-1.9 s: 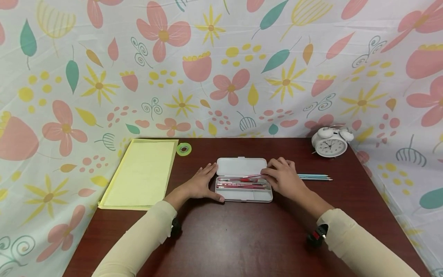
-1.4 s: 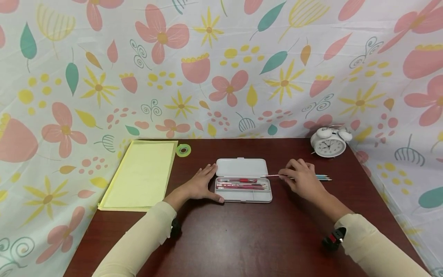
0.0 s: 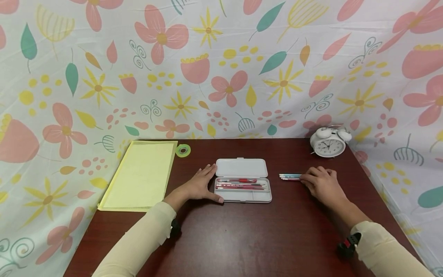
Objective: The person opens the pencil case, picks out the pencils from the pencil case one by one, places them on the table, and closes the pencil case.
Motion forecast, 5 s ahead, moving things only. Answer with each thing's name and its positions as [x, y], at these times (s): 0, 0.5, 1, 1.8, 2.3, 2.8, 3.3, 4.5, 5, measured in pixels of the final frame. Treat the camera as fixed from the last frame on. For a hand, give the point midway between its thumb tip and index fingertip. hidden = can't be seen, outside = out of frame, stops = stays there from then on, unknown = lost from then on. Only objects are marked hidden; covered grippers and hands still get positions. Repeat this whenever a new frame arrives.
right hand: [308, 180] [308, 181] [306, 180] [268, 182] [261, 187] [260, 186] [254, 185] [242, 182] [251, 179]

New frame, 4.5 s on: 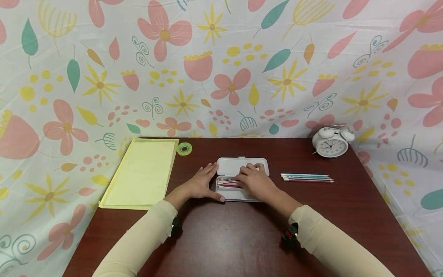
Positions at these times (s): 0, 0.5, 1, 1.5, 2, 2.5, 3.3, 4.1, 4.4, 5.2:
red pencil: [242, 183] [244, 180] [263, 177] [288, 177] [306, 180] [310, 181] stops
right hand: [244, 181] [253, 178] [269, 177] [288, 177] [307, 180] [311, 182] [311, 183] [305, 181] [290, 178] [267, 185]

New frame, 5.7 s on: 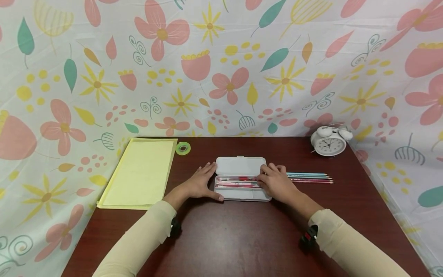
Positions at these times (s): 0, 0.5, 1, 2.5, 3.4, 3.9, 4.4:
teal pencil: [240, 179] [241, 179] [241, 180] [244, 176] [269, 173] [292, 176] [307, 182]
right hand: [264, 182] [260, 181] [247, 180] [247, 177] [272, 174] [296, 177] [310, 183]

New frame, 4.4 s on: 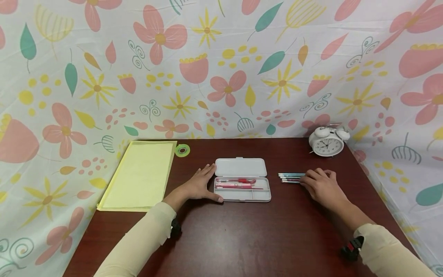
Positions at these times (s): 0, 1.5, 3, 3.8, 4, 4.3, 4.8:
right hand: [308, 183] [308, 185] [262, 190] [261, 189] [259, 189] [255, 186] [242, 186]

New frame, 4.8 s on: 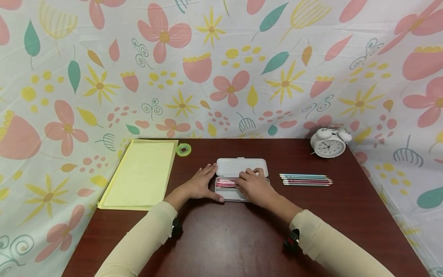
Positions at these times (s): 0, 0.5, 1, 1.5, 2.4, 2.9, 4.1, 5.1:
red and white pencil: [242, 185] [241, 184] [242, 182] [245, 179] [276, 177] [294, 180] [308, 186] [308, 186]
right hand: [243, 186] [240, 185] [242, 183] [248, 180] [275, 177] [298, 181] [311, 187] [309, 187]

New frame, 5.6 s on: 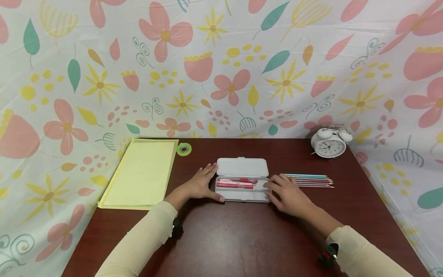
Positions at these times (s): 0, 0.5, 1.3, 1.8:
right hand: [272, 191] [264, 191] [268, 173] [268, 162]

